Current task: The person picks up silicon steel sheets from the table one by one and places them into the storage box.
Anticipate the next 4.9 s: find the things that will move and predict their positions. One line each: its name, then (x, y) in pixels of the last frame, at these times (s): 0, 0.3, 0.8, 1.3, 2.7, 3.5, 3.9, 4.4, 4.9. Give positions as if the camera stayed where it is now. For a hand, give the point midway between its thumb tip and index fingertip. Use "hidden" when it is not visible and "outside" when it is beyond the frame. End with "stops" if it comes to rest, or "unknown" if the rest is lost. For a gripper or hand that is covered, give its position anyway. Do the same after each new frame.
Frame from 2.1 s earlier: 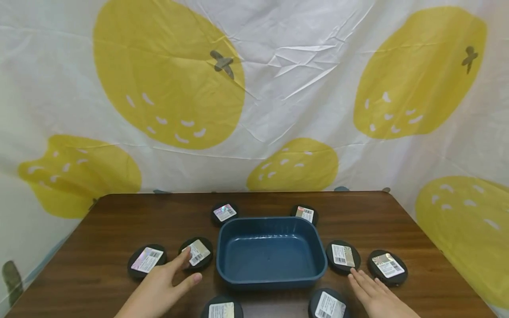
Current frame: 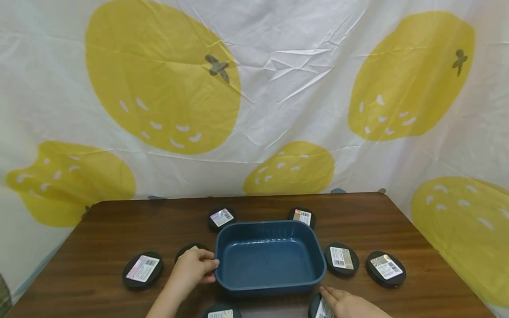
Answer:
black round disc with label: (324, 307) (324, 307) (324, 307) (326, 309) (300, 250) (294, 260) (292, 263) stops
right hand: (312, 298) (312, 298) (311, 298) (315, 300) (288, 242) (284, 252) (283, 256) (283, 259) (284, 263)

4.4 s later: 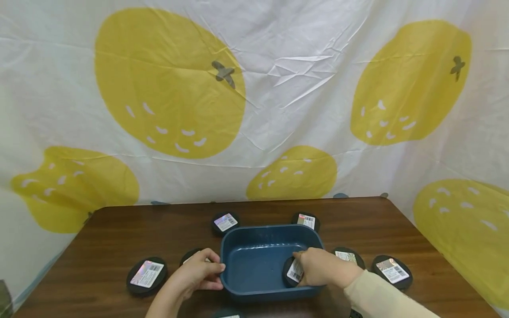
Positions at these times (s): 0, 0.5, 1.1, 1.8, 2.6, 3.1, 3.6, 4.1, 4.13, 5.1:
right hand: (288, 263) (290, 267) (288, 265) (290, 253) (305, 260) (313, 261) (322, 259) (330, 253) stops

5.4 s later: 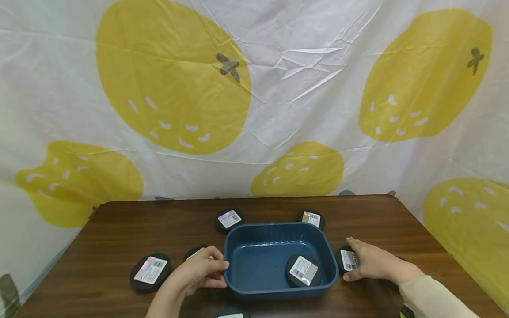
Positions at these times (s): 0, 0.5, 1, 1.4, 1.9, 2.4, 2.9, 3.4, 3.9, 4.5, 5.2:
black round disc with label: (348, 261) (349, 260) (348, 260) (350, 260) (358, 249) (357, 246) (347, 244) (331, 242) (313, 247) (306, 257) (303, 265)
right hand: (335, 251) (335, 252) (335, 254) (336, 253) (342, 240) (341, 239) (330, 237) (316, 235) (301, 240) (293, 249) (291, 257)

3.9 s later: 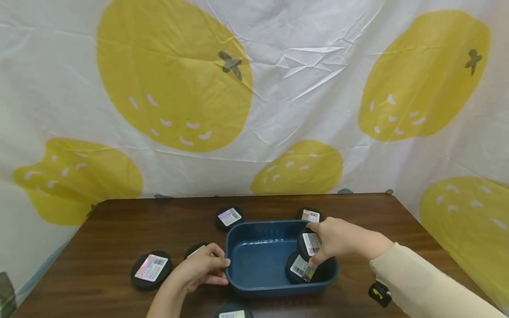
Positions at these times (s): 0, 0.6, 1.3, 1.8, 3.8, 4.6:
black round disc with label: (313, 245) (306, 254) (303, 262) stops
right hand: (301, 238) (294, 247) (291, 254) (290, 255) (300, 251) (313, 256)

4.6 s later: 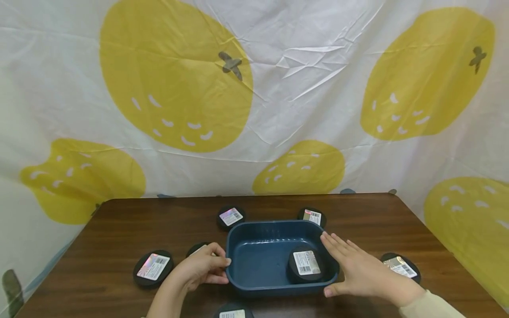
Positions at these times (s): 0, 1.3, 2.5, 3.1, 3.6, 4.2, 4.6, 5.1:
right hand: (313, 256) (332, 261) (352, 263) (365, 259) (370, 259) (371, 255) (374, 257) (374, 260)

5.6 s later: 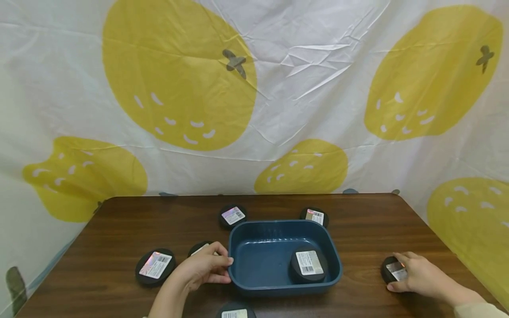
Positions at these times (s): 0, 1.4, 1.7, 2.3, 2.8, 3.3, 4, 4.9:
black round disc with label: (398, 271) (387, 262) (384, 259) (379, 255) (370, 252) (362, 250) (349, 247) (333, 248)
right hand: (377, 261) (365, 254) (363, 252) (358, 249) (352, 246) (344, 242) (332, 242) (319, 243)

